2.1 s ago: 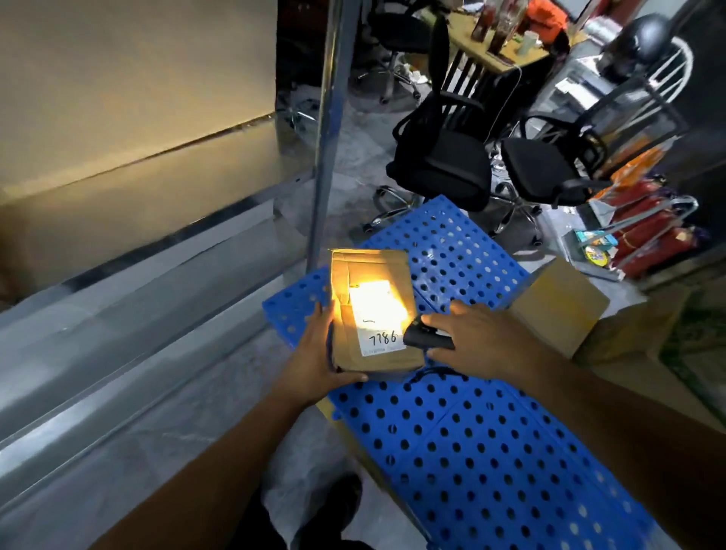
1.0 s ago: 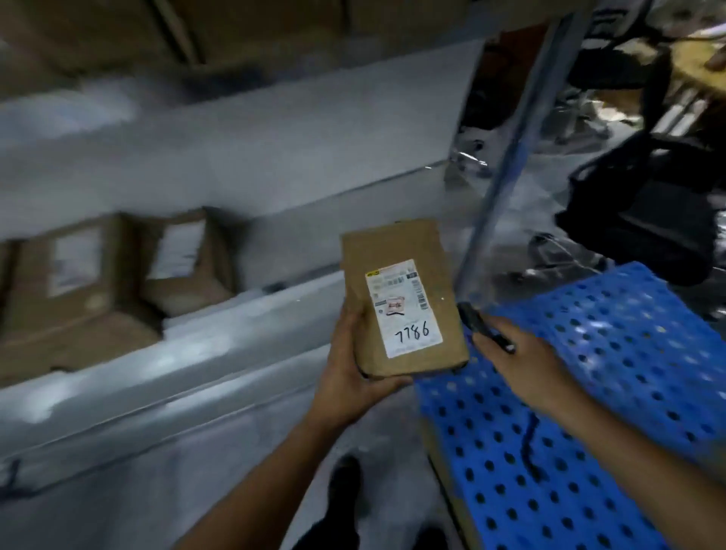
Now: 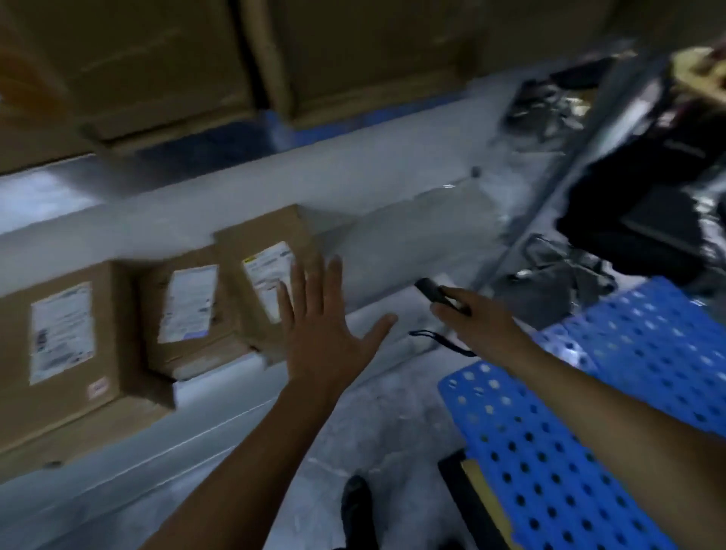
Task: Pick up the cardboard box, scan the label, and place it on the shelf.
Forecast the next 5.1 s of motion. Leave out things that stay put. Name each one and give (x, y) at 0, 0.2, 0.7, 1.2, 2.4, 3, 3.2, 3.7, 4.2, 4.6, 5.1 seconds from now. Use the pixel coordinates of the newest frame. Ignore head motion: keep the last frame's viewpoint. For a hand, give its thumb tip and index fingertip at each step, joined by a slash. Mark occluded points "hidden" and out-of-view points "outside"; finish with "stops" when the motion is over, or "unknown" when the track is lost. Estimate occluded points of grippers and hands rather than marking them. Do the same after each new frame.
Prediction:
black handheld barcode scanner: (442, 297) (609, 362) outside outside outside outside outside outside (676, 446) (468, 297) (436, 271)
small cardboard box with yellow tape: outside outside outside outside outside (674, 466) (681, 469) (685, 470) (577, 406) (381, 276) (353, 244)
left hand: (392, 313)/(330, 258) (543, 352)/(511, 291) outside outside outside (657, 546)/(626, 446) (653, 545)/(651, 455) (669, 546)/(651, 457) (593, 494)/(544, 413) (403, 341)/(361, 291) (416, 294)/(353, 259)
right hand: (433, 300)/(432, 288) (598, 370)/(598, 347) outside outside outside outside outside outside (675, 455)/(660, 417) (461, 304)/(451, 287) (433, 275)/(427, 266)

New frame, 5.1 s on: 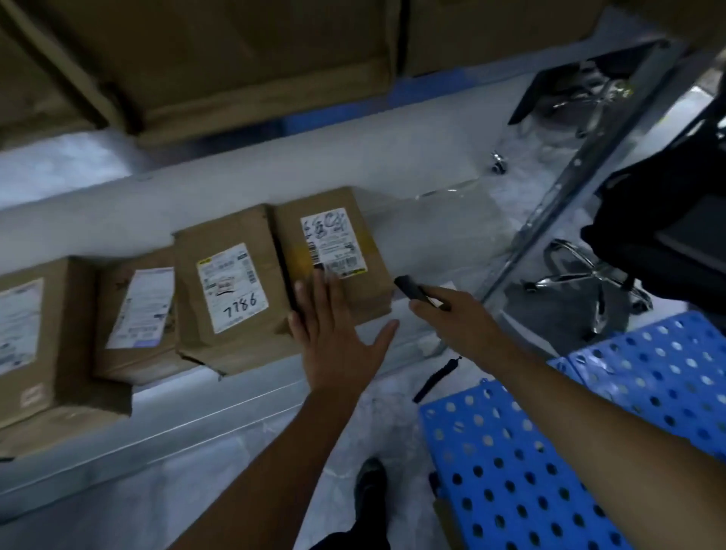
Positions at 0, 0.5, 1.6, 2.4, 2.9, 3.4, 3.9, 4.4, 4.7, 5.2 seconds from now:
black handheld barcode scanner: (420, 294) outside outside outside outside outside outside (669, 485) (562, 330) (498, 274)
small cardboard box with yellow tape: (331, 255) hidden hidden hidden (336, 273) stops
cardboard box with green print: hidden hidden outside (681, 532) (640, 453) (599, 435) (595, 432) (547, 383) (451, 274) (410, 235)
left hand: (393, 318)/(326, 273) (524, 358)/(442, 316) outside outside/(646, 498) (615, 532)/(619, 444) (588, 519)/(571, 403) (588, 515)/(570, 404) (557, 470)/(514, 366) (487, 350)/(427, 282) (466, 284)/(419, 248)
right hand: (414, 299)/(412, 285) outside outside outside outside/(712, 541) outside/(706, 513) outside/(715, 536) (669, 502)/(641, 450) (556, 335)/(547, 315) (496, 276)/(488, 271)

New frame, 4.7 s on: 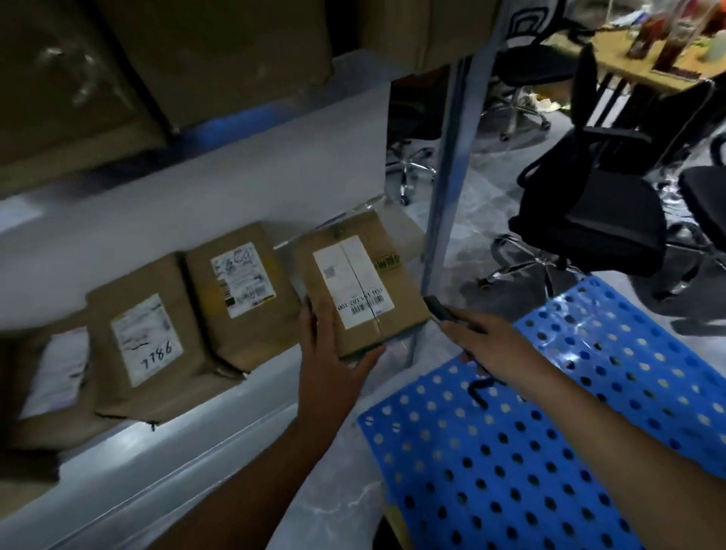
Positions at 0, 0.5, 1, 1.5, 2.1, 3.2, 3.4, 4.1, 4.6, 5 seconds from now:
black handheld barcode scanner: (450, 315) (397, 275) (616, 441) outside hidden outside outside outside outside outside
cardboard box with green print: (357, 284) (324, 254) (328, 261) stops
left hand: (384, 346)/(322, 294) (370, 290)/(324, 265) (469, 327)/(409, 271) unknown
right hand: (444, 321)/(438, 305) (392, 278)/(391, 274) (604, 450)/(599, 428) outside unknown

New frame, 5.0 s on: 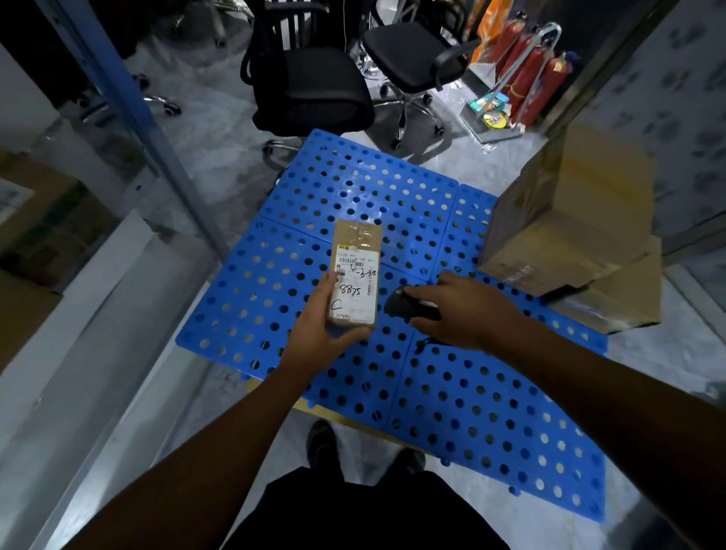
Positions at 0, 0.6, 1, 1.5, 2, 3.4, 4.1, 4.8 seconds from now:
black handheld barcode scanner: (411, 306) (447, 302) (395, 290) (200, 162) (138, 139) (416, 208) (616, 325) (488, 332)
small narrow cardboard box marked 8875: (355, 276) (359, 271) (339, 272) (101, 151) (61, 131) (66, 146) stops
larger cardboard box with yellow tape: (579, 198) (579, 198) (579, 198) (579, 198) (579, 198) (579, 198) (592, 199) (423, 301)
left hand: (367, 323)/(336, 270) (377, 329)/(340, 275) (367, 317)/(316, 276) (166, 184)/(84, 166) (124, 159)/(44, 138) (372, 185)/(340, 153) (565, 242)/(569, 190) (411, 365)/(393, 316)
right hand: (410, 315)/(403, 281) (450, 314)/(434, 279) (390, 299)/(382, 277) (190, 165)/(182, 148) (128, 143)/(133, 132) (409, 213)/(414, 193) (613, 329)/(613, 306) (486, 335)/(483, 315)

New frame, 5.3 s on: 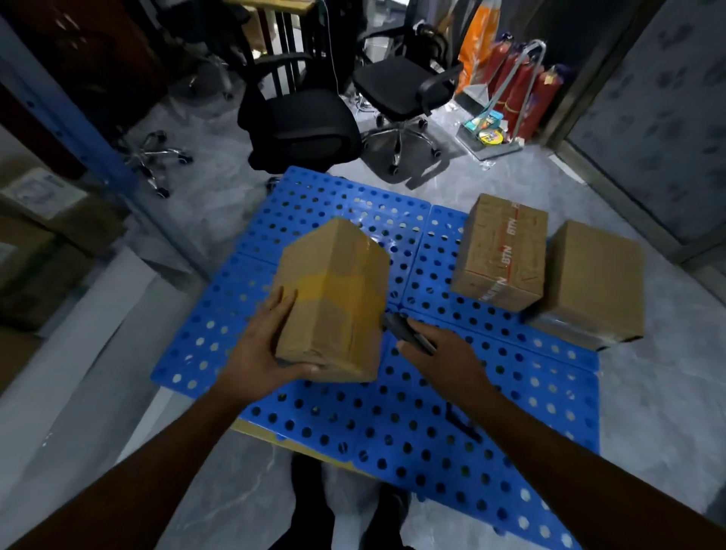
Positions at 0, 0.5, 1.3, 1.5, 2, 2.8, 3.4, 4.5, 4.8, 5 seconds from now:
black handheld barcode scanner: (407, 333) (335, 310) (273, 303) (285, 302) (316, 351) outside outside outside outside outside
larger cardboard box with yellow tape: (332, 301) (266, 292) (248, 293) (248, 294) (241, 383) outside outside outside outside outside
left hand: (319, 366)/(292, 291) (269, 357)/(247, 283) (247, 359)/(213, 295) (249, 361)/(217, 300) (270, 456)/(208, 415) unknown
right hand: (400, 338)/(408, 312) (324, 316)/(331, 293) (271, 316)/(268, 280) (286, 316)/(278, 280) (313, 365)/(300, 331) outside outside outside outside outside

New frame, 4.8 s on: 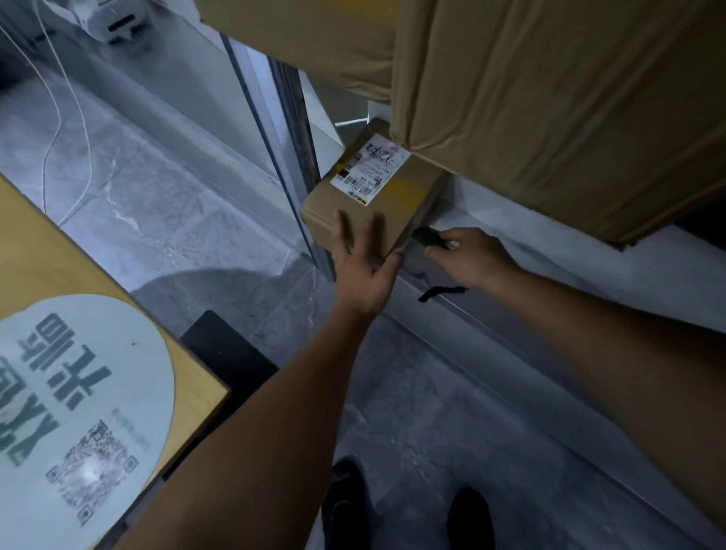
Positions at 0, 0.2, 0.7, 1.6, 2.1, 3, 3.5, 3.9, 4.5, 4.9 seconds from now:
black handheld barcode scanner: (432, 239) (473, 295) hidden hidden hidden hidden hidden hidden hidden hidden
larger cardboard box with yellow tape: (374, 191) (367, 211) (367, 211) hidden hidden hidden hidden hidden hidden hidden
left hand: (401, 249)/(372, 213) (405, 280)/(372, 240) unknown
right hand: (426, 247)/(432, 245) (466, 303)/(467, 302) unknown

